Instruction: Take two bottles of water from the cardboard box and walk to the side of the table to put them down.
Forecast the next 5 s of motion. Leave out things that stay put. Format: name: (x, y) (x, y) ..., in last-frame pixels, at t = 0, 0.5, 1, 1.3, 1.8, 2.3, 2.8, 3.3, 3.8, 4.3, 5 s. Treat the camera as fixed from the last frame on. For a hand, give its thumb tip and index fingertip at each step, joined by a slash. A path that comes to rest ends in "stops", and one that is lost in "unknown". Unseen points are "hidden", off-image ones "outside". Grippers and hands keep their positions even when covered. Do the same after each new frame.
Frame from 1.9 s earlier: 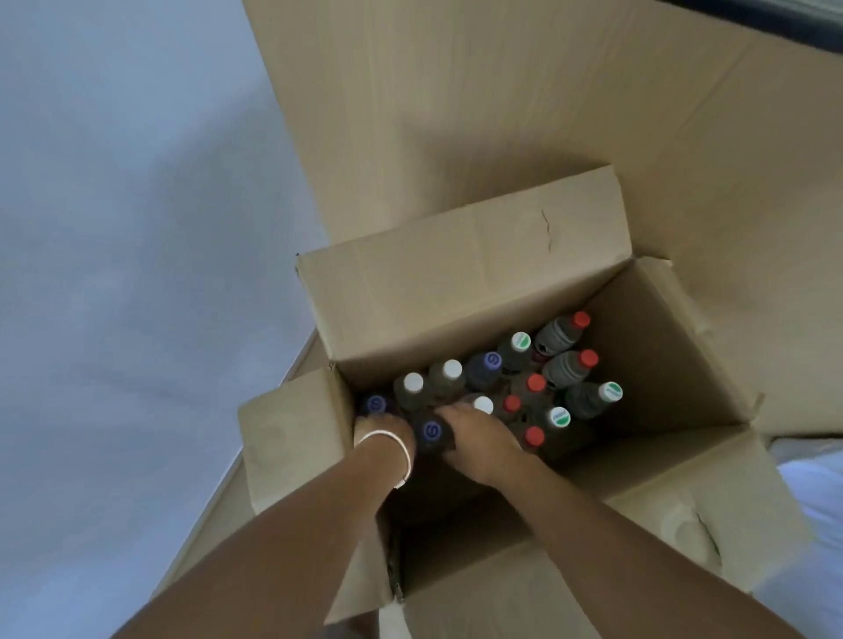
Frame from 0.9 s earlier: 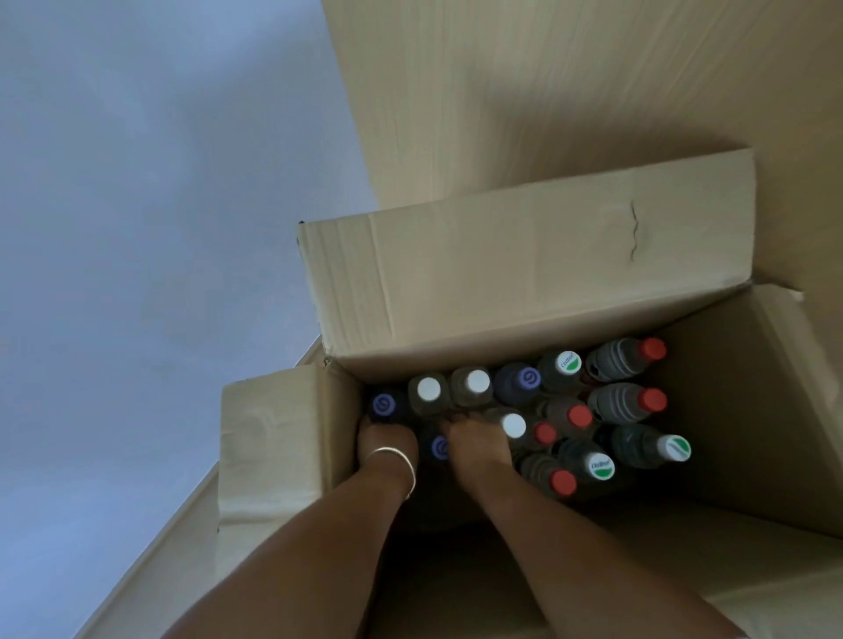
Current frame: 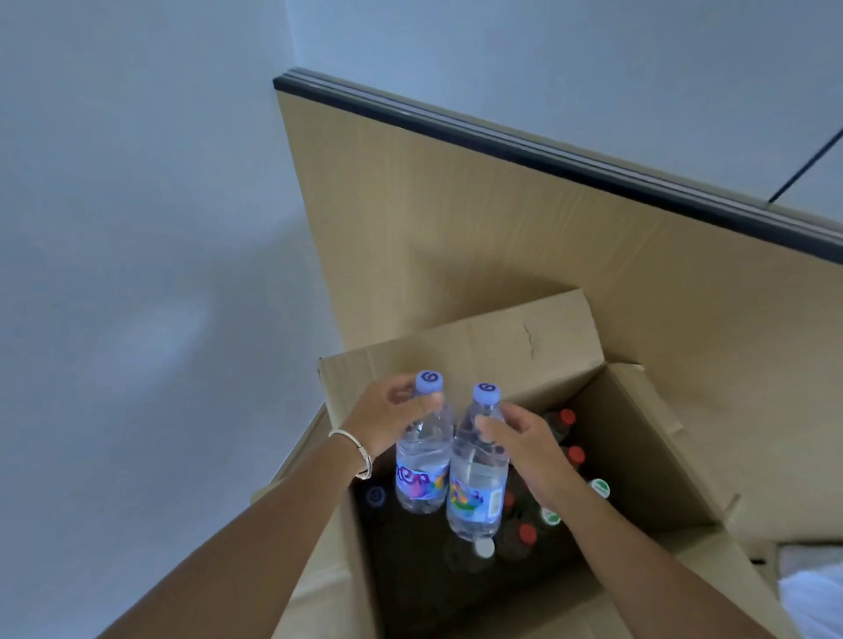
purple-capped Ganten water bottle: (423, 451) (451, 445) (492, 485) (525, 541) outside hidden hidden hidden hidden hidden hidden
purple-capped Ganten water bottle: (478, 468) (517, 464) (569, 538) (616, 622) outside hidden hidden hidden hidden hidden hidden
left hand: (450, 403)/(445, 395) (471, 346)/(469, 383) (567, 331)/(550, 398) (633, 388)/(621, 452) outside unknown
right hand: (474, 427)/(470, 425) (515, 371)/(497, 388) (588, 404)/(553, 423) (643, 478)/(599, 483) outside unknown

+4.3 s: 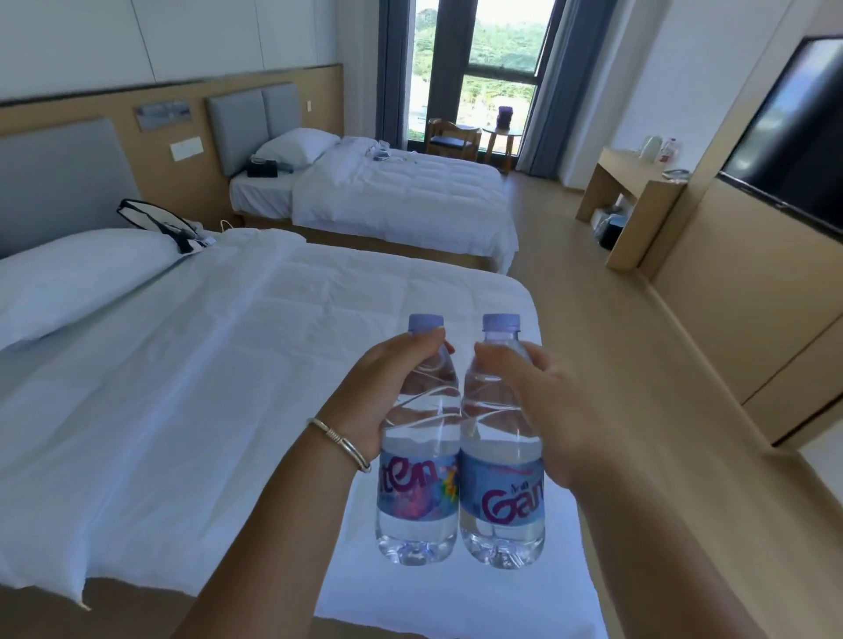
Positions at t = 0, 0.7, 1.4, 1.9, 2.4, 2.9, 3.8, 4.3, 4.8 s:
purple-capped Ganten water bottle: (419, 448) (803, 433) outside outside outside (799, 217) (728, 173) (708, 160) (676, 143)
purple-capped Ganten water bottle: (501, 449) outside outside outside outside (822, 219) (747, 172) (723, 161) (689, 144)
left hand: (438, 333)/(453, 356) (826, 336)/(832, 357) outside outside outside (807, 186)/(801, 195) (733, 150)/(727, 157) (711, 142)/(709, 147) (680, 128)/(679, 132)
right hand: (474, 348)/(473, 355) outside outside outside outside (811, 188)/(803, 197) (737, 152)/(737, 156) (718, 142)/(711, 150) (686, 128)/(680, 135)

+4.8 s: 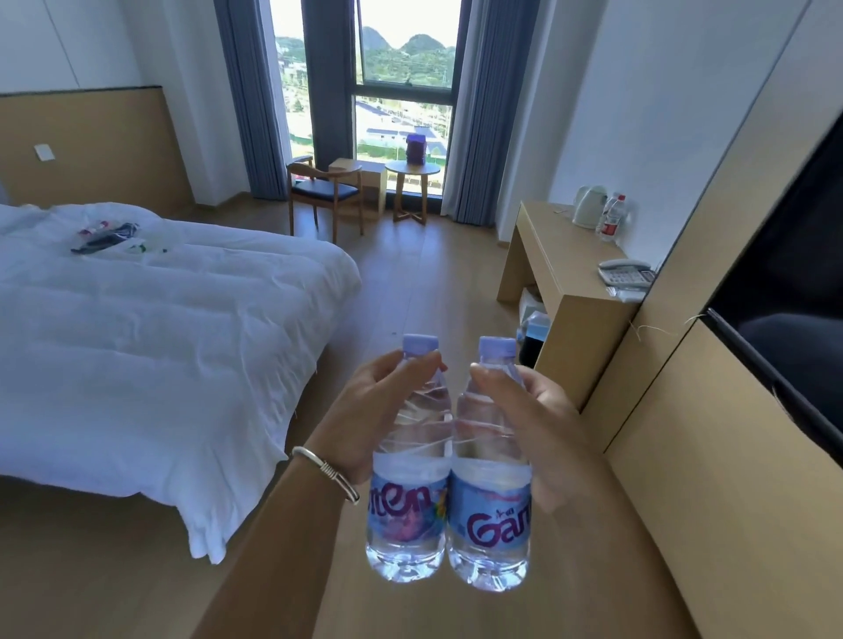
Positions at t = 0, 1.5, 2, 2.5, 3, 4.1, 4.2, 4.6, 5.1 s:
purple-capped Ganten water bottle: (410, 466) (457, 214) (422, 200) (431, 172) (442, 163) (531, 152) (541, 155) (585, 175) (614, 198)
purple-capped Ganten water bottle: (491, 472) (484, 214) (446, 195) (450, 173) (458, 162) (540, 150) (549, 151) (588, 167) (616, 192)
left hand: (440, 361)/(450, 373) (464, 174)/(468, 182) (427, 165)/(431, 169) (438, 142)/(439, 149) (451, 140)/(451, 145) (544, 139)/(546, 144) (557, 143)/(557, 145) (597, 166)/(596, 171) (622, 192)/(625, 193)
right hand: (470, 369)/(465, 378) (476, 179)/(475, 190) (437, 167)/(437, 177) (443, 148)/(442, 157) (455, 142)/(455, 151) (547, 143)/(546, 142) (556, 143)/(558, 145) (594, 163)/(595, 166) (622, 190)/(627, 191)

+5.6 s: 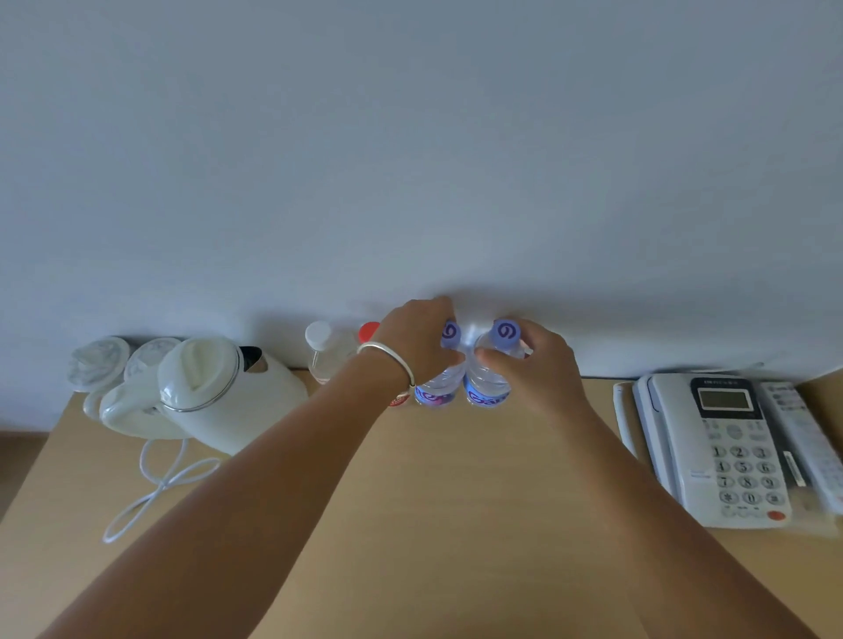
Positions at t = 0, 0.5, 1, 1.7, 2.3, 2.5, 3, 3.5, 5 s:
purple-capped Ganten water bottle: (441, 369) (446, 372) (445, 374) (433, 388) (433, 388) (433, 388) hidden hidden hidden
purple-capped Ganten water bottle: (491, 368) (492, 372) (497, 376) (489, 387) (489, 387) (489, 387) hidden hidden hidden
left hand: (460, 349)/(446, 326) (447, 351)/(437, 334) (441, 364)/(431, 327) (370, 401)/(292, 318) (758, 638)/(720, 448) outside unknown
right hand: (481, 351)/(490, 340) (481, 362)/(492, 358) (492, 375)/(498, 348) (460, 389)/(471, 318) outside outside unknown

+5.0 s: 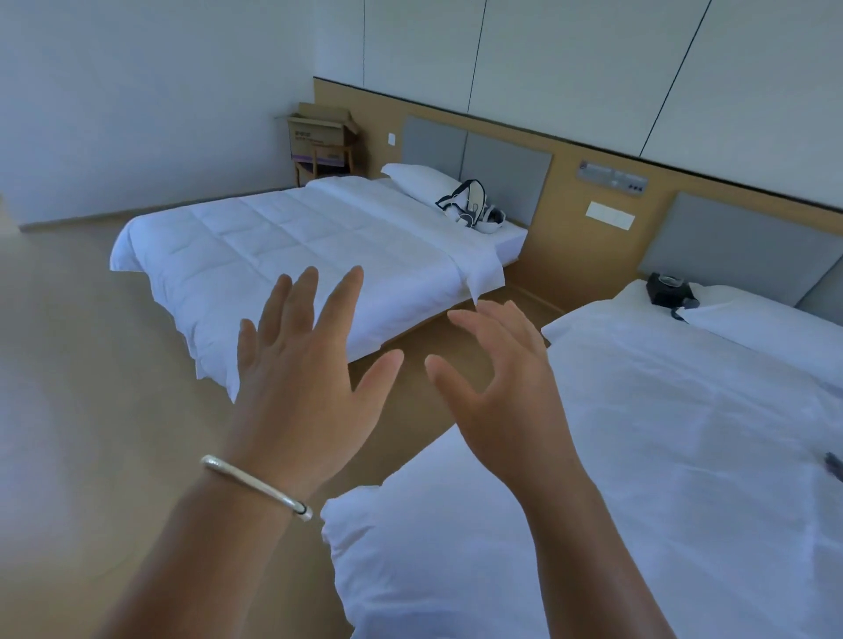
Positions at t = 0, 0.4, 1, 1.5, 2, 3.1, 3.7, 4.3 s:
left hand: (397, 342)/(354, 258) (353, 243)/(320, 187) (162, 157)/(141, 113) (91, 138)/(67, 102) (79, 103)/(61, 77) (25, 69)/(24, 55) (57, 62)/(55, 50) (24, 47)/(29, 38)
right hand: (431, 360)/(450, 315) (372, 258)/(385, 228) (183, 175)/(197, 150) (125, 150)/(140, 133) (109, 120)/(122, 110) (47, 79)/(68, 78) (71, 68)/(90, 71) (41, 56)/(57, 55)

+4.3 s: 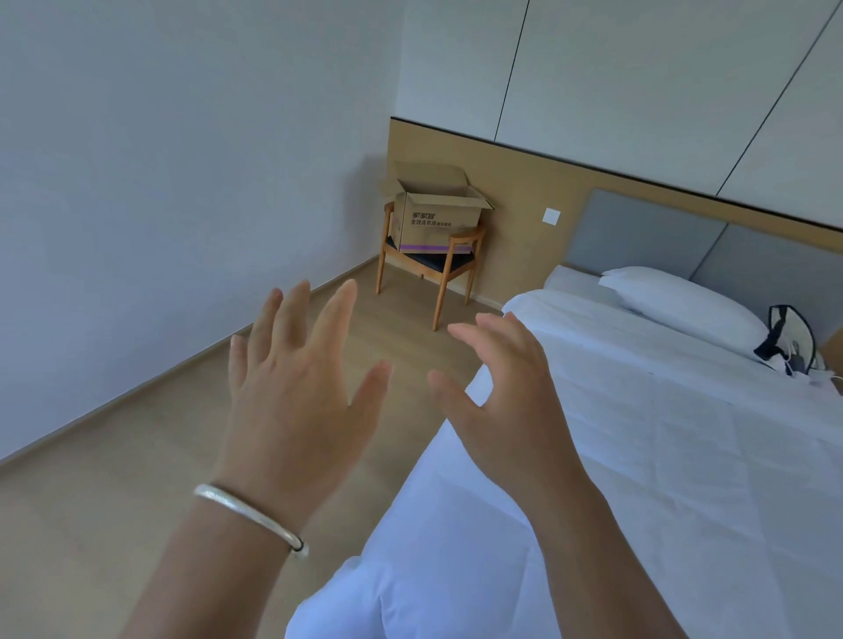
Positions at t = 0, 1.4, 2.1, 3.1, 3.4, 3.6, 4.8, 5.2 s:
left hand: (383, 356)/(345, 275) (305, 147)/(300, 122) (323, 134)/(323, 117) (385, 130)/(387, 123) (392, 133)/(393, 128) (394, 138)/(395, 133) (427, 193)/(432, 193) (424, 212)/(430, 214)
right hand: (438, 371)/(447, 323) (326, 165)/(340, 156) (336, 143)/(350, 139) (395, 138)/(406, 140) (409, 140)/(415, 137) (412, 143)/(418, 139) (428, 195)/(432, 198) (424, 213)/(428, 217)

